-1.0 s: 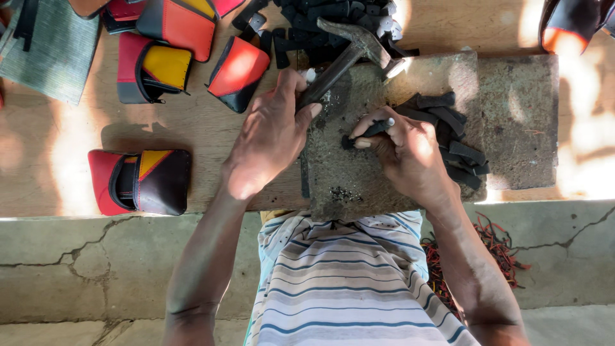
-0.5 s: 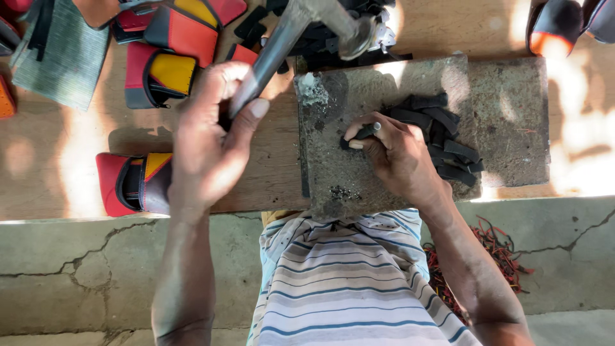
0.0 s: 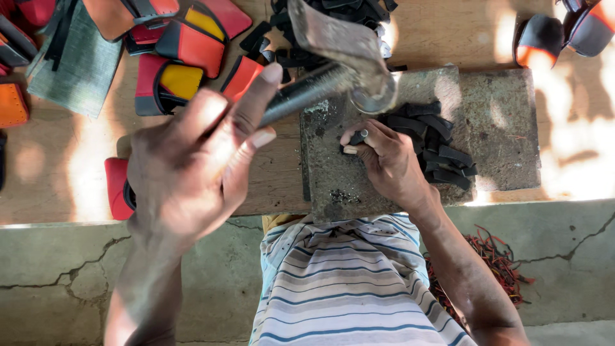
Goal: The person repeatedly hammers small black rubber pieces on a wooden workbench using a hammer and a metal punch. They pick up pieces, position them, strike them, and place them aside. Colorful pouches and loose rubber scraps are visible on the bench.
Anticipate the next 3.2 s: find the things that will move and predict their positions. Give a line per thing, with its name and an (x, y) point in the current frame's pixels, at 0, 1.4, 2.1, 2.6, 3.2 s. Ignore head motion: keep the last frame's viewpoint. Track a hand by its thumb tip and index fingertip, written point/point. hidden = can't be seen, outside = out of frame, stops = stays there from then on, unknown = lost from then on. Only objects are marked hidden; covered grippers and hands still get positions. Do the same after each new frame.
metal hammer with dark handle: (315, 86) (338, 82) stops
metal punch: (358, 137) (400, 130) (389, 163) (406, 156) (405, 132)
left hand: (266, 140)/(266, 90) (310, 111)/(307, 100) (349, 72)/(354, 47) (383, 125)/(403, 91) (344, 153)/(354, 97)
right hand: (361, 146)/(354, 142) (384, 131)/(380, 126) (364, 163)/(373, 151) (377, 153)/(389, 142) (387, 135)/(387, 129)

